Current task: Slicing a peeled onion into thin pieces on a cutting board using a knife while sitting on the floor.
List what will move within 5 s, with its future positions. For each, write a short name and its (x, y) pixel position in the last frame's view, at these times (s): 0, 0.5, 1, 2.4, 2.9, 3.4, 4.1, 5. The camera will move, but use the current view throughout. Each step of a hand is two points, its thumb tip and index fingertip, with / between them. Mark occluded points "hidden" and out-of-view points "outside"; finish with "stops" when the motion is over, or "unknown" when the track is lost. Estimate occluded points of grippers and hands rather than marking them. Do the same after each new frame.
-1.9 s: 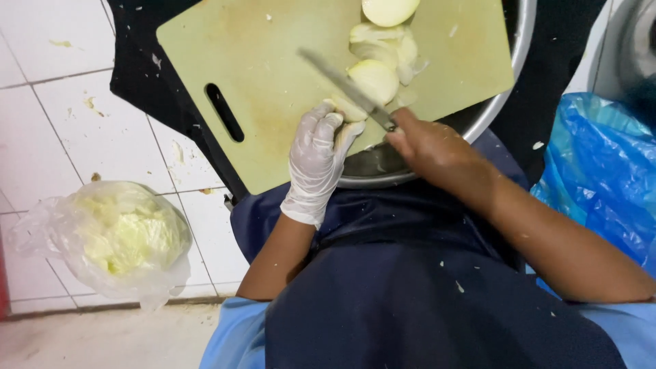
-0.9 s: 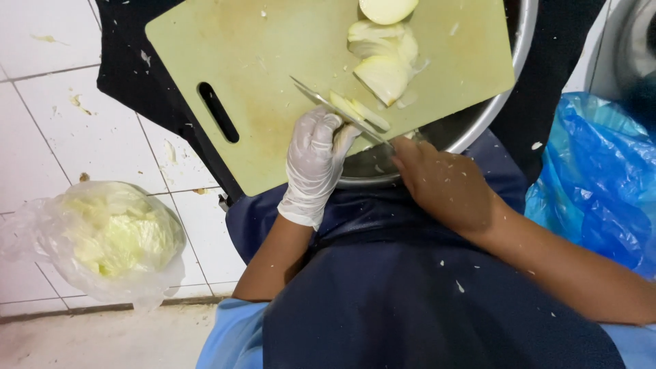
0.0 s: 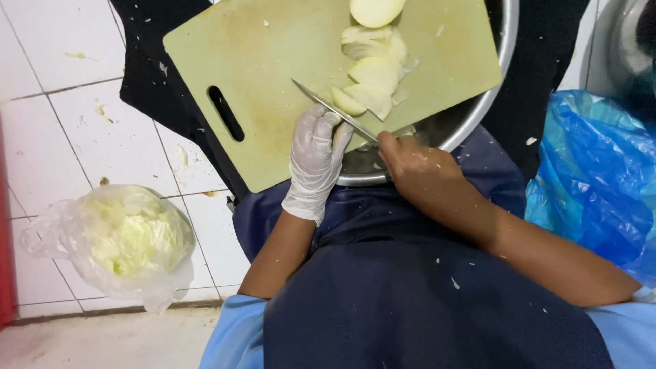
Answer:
kitchen knife: (340, 114) (347, 108) (349, 101) (352, 102) (348, 109) (341, 108) (343, 105) (335, 110)
left hand: (354, 125)/(339, 117) (359, 129)/(340, 108) (357, 127)/(332, 111) (347, 119)/(329, 107) (346, 124)/(342, 113) (346, 123)/(339, 121) stops
right hand: (379, 152)/(394, 151) (387, 150)/(393, 140) (388, 146)/(389, 142) (385, 148)/(396, 147) (388, 160)/(394, 149) (401, 147)/(392, 131) (389, 150)/(394, 136) (384, 144)/(397, 143)

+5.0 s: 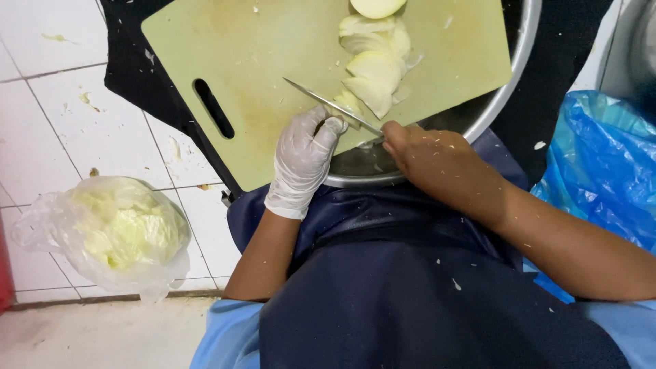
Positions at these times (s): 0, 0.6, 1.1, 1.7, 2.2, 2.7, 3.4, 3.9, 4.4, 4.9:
kitchen knife: (337, 108) (343, 96) (335, 114) (349, 97) (384, 118) outside (431, 22) (378, 44) (377, 50) (373, 61)
peeled onion piece: (339, 118) (343, 117) (340, 122) (343, 108) (355, 110) (355, 110) hidden hidden hidden hidden
peeled onion half: (377, 4) (377, 4) (377, 4) (377, 4) outside (269, 0) (332, 16) (345, 49) (354, 70) (367, 73)
left hand: (348, 122)/(339, 118) (343, 120)/(338, 115) (342, 121)/(337, 118) (346, 123)/(333, 116) outside (290, 4)/outside (343, 26)/outside (368, 83)/(339, 46) (378, 91)/(341, 47) (377, 112)/(339, 61)
right hand: (388, 144)/(401, 143) (387, 144)/(395, 131) (388, 145)/(400, 141) (397, 139)/(402, 126) (450, 134)/(439, 116) outside (495, 72)/(487, 46) (418, 106)/(415, 72) (420, 115)/(424, 93) (414, 124)/(416, 100)

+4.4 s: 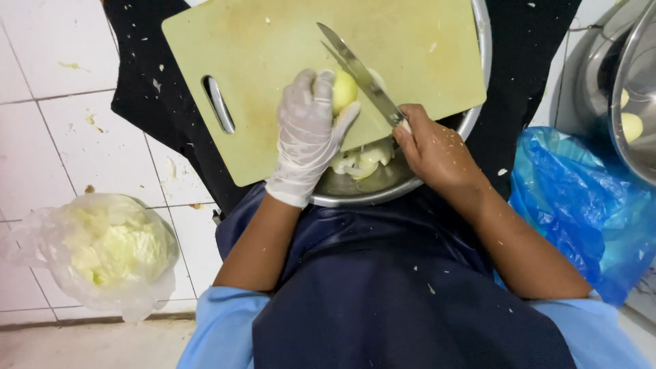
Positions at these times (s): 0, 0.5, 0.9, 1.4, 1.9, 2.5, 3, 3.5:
kitchen knife: (363, 78) (359, 87) (366, 91) (362, 88) (346, 90) (340, 74) (331, 90) (326, 75)
peeled onion half: (341, 91) (352, 95) (349, 99) (358, 102) (362, 103) (354, 99) (350, 107) (348, 101)
left hand: (362, 112)/(331, 73) (362, 131)/(330, 85) (360, 122)/(334, 82) (368, 128)/(353, 95) (369, 124)/(355, 94) (364, 119)/(344, 86) (361, 124)/(344, 97) (360, 127)/(340, 99)
right hand: (399, 135)/(403, 117) (394, 142)/(396, 122) (398, 143)/(399, 123) (393, 136)/(404, 126) (393, 137)/(398, 126) (379, 117)/(387, 111) (379, 137)/(381, 125) (373, 127)/(376, 116)

